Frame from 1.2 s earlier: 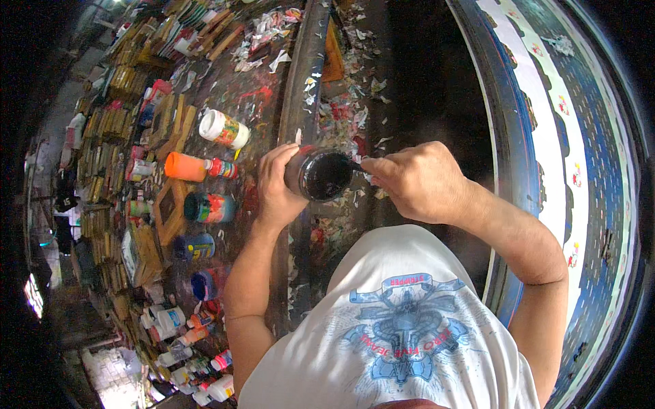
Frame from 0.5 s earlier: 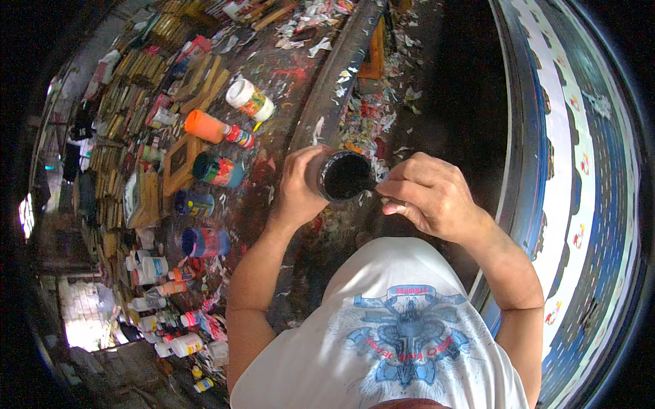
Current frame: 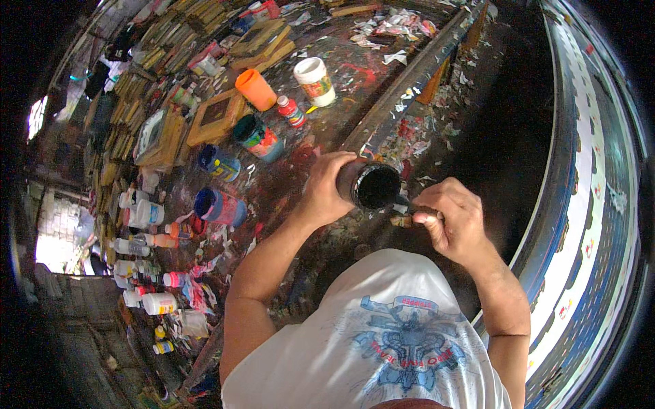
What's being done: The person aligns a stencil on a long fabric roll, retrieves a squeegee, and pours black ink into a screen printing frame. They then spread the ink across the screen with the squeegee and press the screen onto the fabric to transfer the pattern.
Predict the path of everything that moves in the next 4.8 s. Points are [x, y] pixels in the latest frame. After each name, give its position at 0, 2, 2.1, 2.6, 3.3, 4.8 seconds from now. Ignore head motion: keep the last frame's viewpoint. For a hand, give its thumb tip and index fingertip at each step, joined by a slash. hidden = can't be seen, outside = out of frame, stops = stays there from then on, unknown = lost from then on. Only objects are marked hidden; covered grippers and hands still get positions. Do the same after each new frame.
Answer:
black ink jar: [367, 184] [446, 162] [451, 142] [469, 91] [483, 48] [505, 2]
wooden stirring stick: [411, 206] [497, 182] [498, 154] [488, 104] [493, 50] [507, 1]
left hand: [361, 192]/[354, 156] [447, 177]/[446, 141] [452, 157]/[447, 123] [471, 104]/[463, 81] [492, 60]/[477, 45] [510, 7]/[503, 1]
right hand: [410, 217]/[419, 200] [497, 189]/[498, 180] [495, 163]/[499, 150] [531, 119]/[534, 109] [549, 71]/[550, 66] [532, 8]/[532, 6]

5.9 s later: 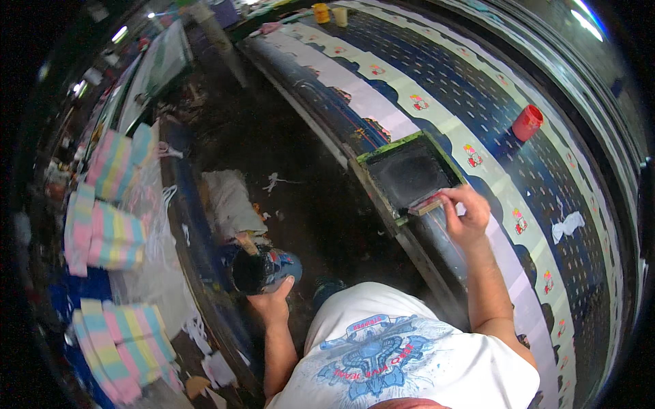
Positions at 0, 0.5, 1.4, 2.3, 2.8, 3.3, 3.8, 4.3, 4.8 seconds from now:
black ink jar: [265, 271] [284, 159] [290, 138] [310, 138] [357, 134] [379, 146] [389, 155] [394, 163] [399, 168]
wooden stirring stick: [248, 245] [294, 138] [303, 124] [334, 128] [396, 161] [392, 177] [401, 183] [411, 202] [412, 210]
metal squeegee with red blade: [429, 203] [431, 198] [460, 194] [452, 192] [446, 193] stops
left hand: [289, 278]/[257, 259] [292, 174]/[285, 149] [296, 159]/[296, 124] [318, 160]/[307, 123] [355, 146]/[361, 108] [373, 144]/[392, 123] [378, 144]/[404, 137] [383, 150]/[412, 150] [389, 154]/[416, 158]
right hand: [443, 195]/[446, 192] [461, 197]/[469, 198] [452, 202]/[473, 199] [440, 201]/[468, 193] [456, 201]/[480, 194] [390, 196]/[403, 187] [408, 221]/[413, 201] [419, 239]/[422, 219] [419, 242]/[423, 223]

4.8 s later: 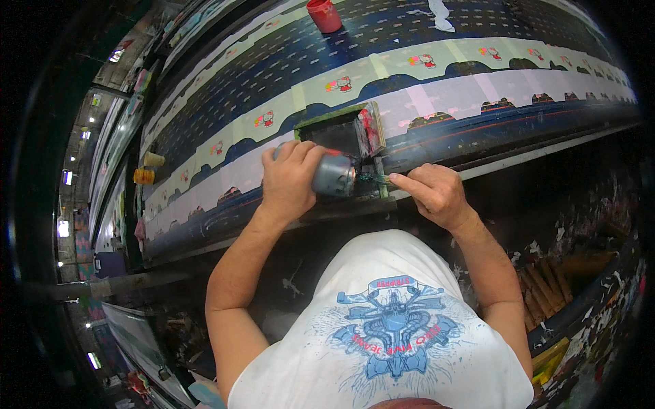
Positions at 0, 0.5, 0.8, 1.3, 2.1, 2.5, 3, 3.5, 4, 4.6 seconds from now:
black ink jar: [325, 174] [327, 174] [320, 177] [292, 185] [291, 189] [293, 185] [296, 183] [294, 178] [267, 135] [244, 68]
wooden stirring stick: [377, 179] [385, 178] [392, 178] [383, 181] [400, 178] [408, 174] [403, 175] [394, 150] [315, 106] [256, 42]
left hand: [307, 178]/[322, 152] [310, 176]/[326, 152] [304, 181]/[320, 154] [281, 191]/[292, 164] [287, 195]/[294, 169] [283, 195]/[282, 167] [289, 194]/[281, 167] [301, 188]/[279, 162] [304, 155]/[270, 131] [266, 73]/[244, 76]
right hand: [413, 184]/[396, 174] [422, 184]/[405, 174] [429, 182]/[412, 173] [416, 182]/[399, 175] [435, 179]/[418, 170] [450, 180]/[442, 170] [436, 178]/[426, 167] [440, 148]/[419, 138] [375, 111]/[347, 84] [435, 184]/[426, 164]

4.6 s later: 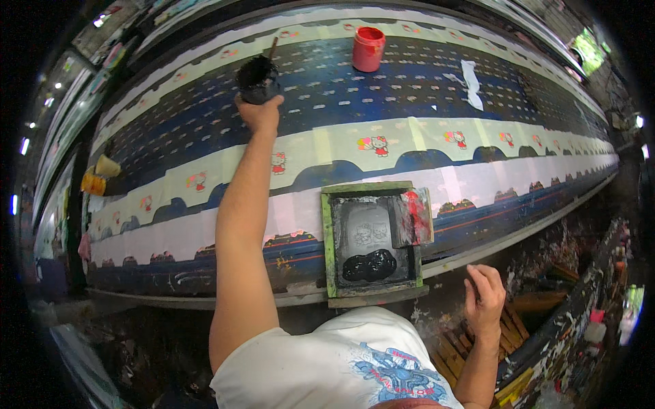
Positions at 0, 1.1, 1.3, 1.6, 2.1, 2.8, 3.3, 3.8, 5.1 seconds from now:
black ink jar: [259, 82] [357, 59] stops
wooden stirring stick: [272, 50] hidden hidden hidden [377, 43] [377, 43] [377, 43] [377, 43] hidden
metal squeegee with red blade: [416, 217] [406, 222] [380, 271] [373, 282] [382, 299] [372, 297] [359, 297] [276, 304] [130, 262]
green screen printing frame: [372, 242] [371, 243] [369, 242] [371, 242] [374, 261] [343, 290] [333, 310] [239, 316] [106, 241]
left hand: [280, 97]/[250, 90] [329, 259]/[315, 233] [333, 256]/[318, 231] [339, 260]/[323, 232] [327, 283]/[300, 250] [316, 318]/[299, 313] [318, 341]/[315, 337] [257, 335]/[246, 338] [111, 258]/[104, 251]
right hand: [469, 280]/[470, 266] [424, 232]/[424, 225] [407, 271]/[401, 261] [392, 294]/[383, 281] [442, 275]/[447, 254] [388, 252]/[370, 232] [355, 255]/[333, 244] [265, 264]/[246, 254] [149, 243]/[147, 226]

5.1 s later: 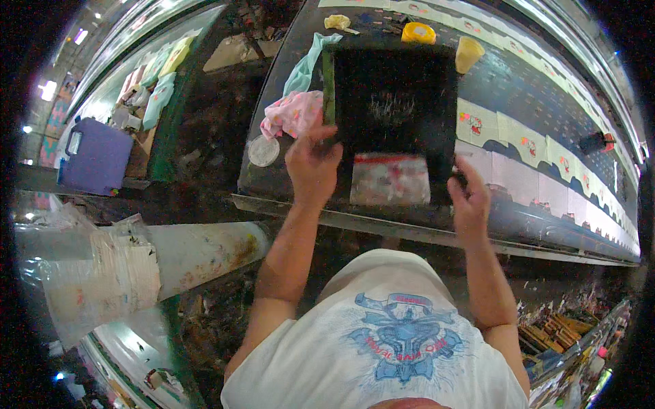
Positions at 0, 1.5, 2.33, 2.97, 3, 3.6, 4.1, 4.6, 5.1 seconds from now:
metal squeegee with red blade: [390, 179] [369, 198] [364, 196] [363, 191] [363, 190] [373, 172] [371, 176] [372, 177] [376, 117]
green screen printing frame: [390, 128] [371, 158] [370, 159] [371, 161] [371, 161] [372, 156] stops
left hand: [335, 147]/[332, 129] [333, 173]/[332, 163] [328, 171]/[326, 165] [333, 173]/[332, 166] [333, 173]/[332, 165] [331, 159]/[334, 147] stops
right hand: [449, 179]/[454, 156] [413, 203]/[418, 184] [405, 203]/[413, 183] [381, 213]/[370, 193] [382, 209]/[370, 191] [394, 182]/[382, 168] [392, 182]/[379, 169] [395, 179]/[381, 168] [398, 126]/[382, 114]

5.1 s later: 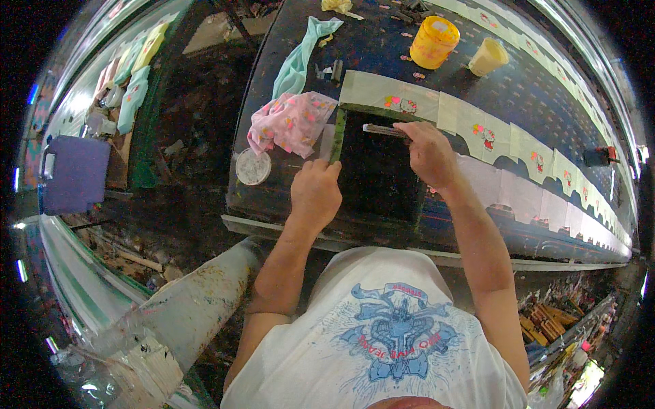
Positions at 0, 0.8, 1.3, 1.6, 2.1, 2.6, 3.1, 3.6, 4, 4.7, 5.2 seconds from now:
metal squeegee with red blade: [387, 130] [370, 207] [378, 202] [372, 206] [443, 222] [469, 226] [472, 224] [473, 224] [472, 225] [476, 184] [471, 202]
green screen printing frame: [381, 170] [379, 172] [380, 171] [379, 167] [449, 182] [473, 190] [475, 187] [477, 188] [475, 190] [466, 190] [463, 192]
left hand: [332, 180]/[337, 165] [334, 175]/[335, 162] [334, 182]/[336, 158] [329, 182]/[334, 166] [404, 194]/[410, 188] [430, 198]/[431, 193] [432, 201]/[430, 174] [438, 203]/[437, 173] [439, 204]/[436, 175] [430, 202]/[432, 192] [428, 204]/[432, 202]
right hand: [412, 142]/[395, 127] [391, 222]/[373, 205] [398, 212]/[400, 199] [395, 218]/[389, 208] [462, 236]/[463, 227] [485, 239]/[487, 232] [490, 238]/[490, 230] [493, 240]/[491, 230] [494, 241]/[491, 228] [495, 190]/[485, 178] [484, 213]/[475, 200]

